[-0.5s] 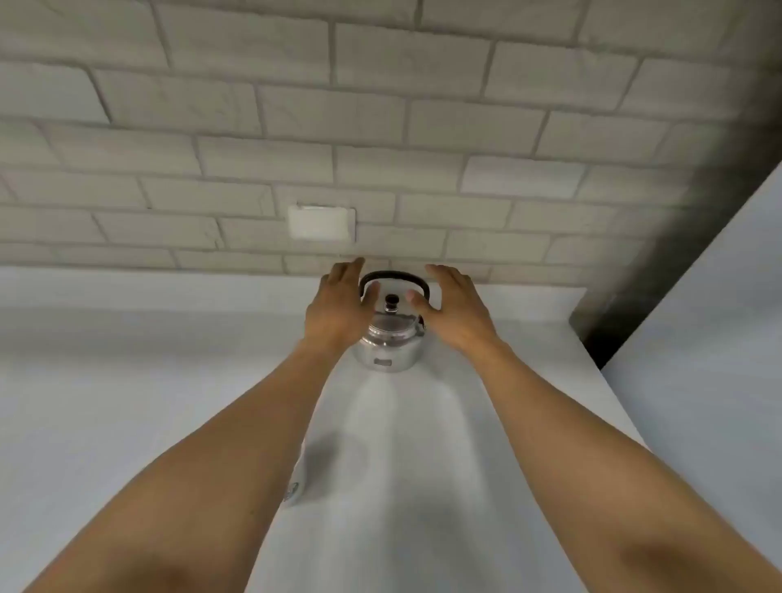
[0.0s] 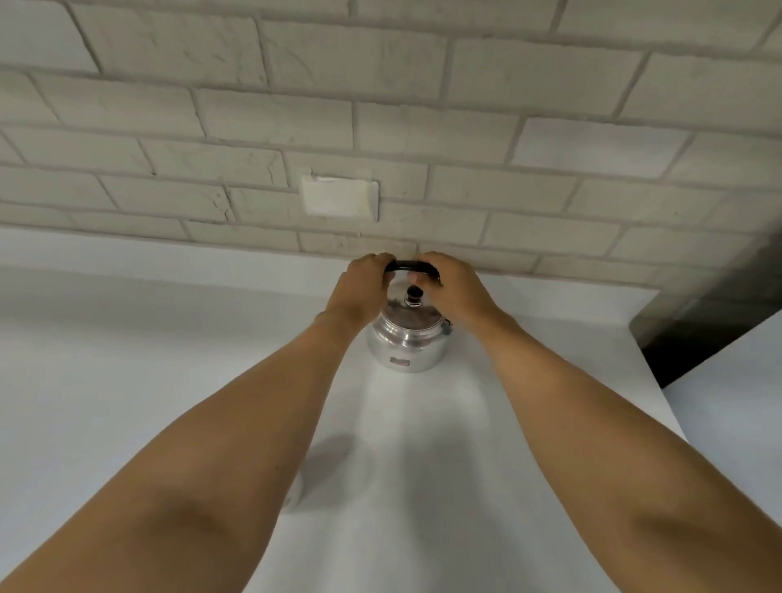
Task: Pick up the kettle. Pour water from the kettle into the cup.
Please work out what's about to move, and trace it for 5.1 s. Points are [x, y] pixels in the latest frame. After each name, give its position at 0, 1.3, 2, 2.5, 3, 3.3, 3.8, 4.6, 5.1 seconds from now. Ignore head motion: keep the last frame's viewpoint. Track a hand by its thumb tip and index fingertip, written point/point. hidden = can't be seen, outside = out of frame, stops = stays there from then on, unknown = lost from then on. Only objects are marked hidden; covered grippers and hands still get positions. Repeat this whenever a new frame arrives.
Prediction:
silver kettle with black handle: [408, 330] [399, 510] [396, 508] [395, 493] [395, 485] [399, 484] [401, 479] [395, 467] [391, 464]
left hand: [385, 271]/[390, 268] [397, 539]/[362, 442] [372, 513]/[336, 427] [369, 497]/[336, 421] [361, 491]/[330, 415] [353, 492]/[326, 412] [351, 495]/[328, 412] [341, 478]/[323, 403] [332, 475]/[319, 401]
right hand: [412, 277]/[410, 266] [330, 455]/[337, 425] [242, 442]/[254, 386] [230, 432]/[235, 386] [209, 428]/[213, 380] [211, 424]/[211, 372] [207, 422]/[212, 377] [202, 414]/[205, 371] [197, 409]/[196, 366]

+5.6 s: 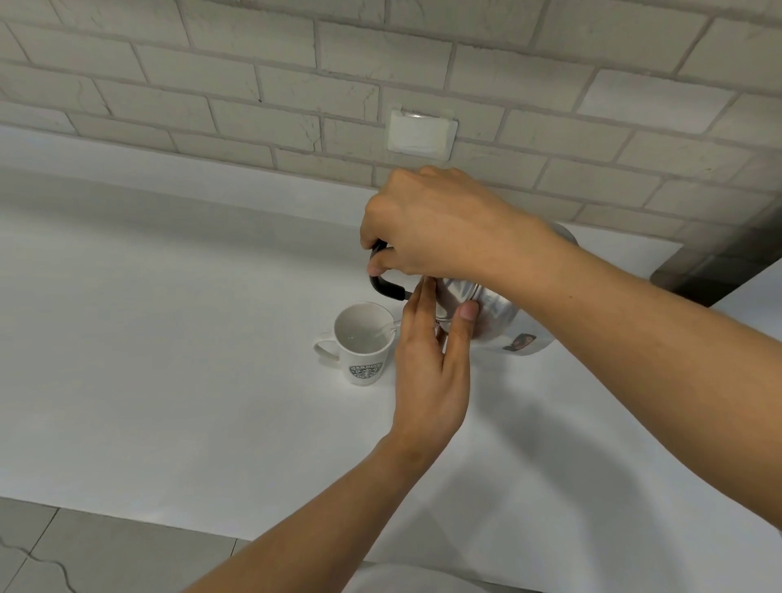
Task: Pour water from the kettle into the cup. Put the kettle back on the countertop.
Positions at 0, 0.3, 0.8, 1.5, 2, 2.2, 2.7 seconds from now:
silver kettle with black handle: [494, 307] [495, 312] [494, 319] [493, 305] [471, 255] [465, 252] [463, 250]
left hand: [463, 298]/[444, 265] [472, 304]/[447, 266] [497, 326]/[466, 272] [471, 230]/[478, 222] [452, 200]/[456, 194] [448, 202]/[450, 199] [447, 204]/[448, 200]
right hand: [367, 253]/[368, 233] [374, 250]/[374, 234] [456, 239]/[459, 214] [521, 241]/[524, 214] [515, 217]/[512, 213] [506, 220]/[503, 216] [499, 222]/[501, 209]

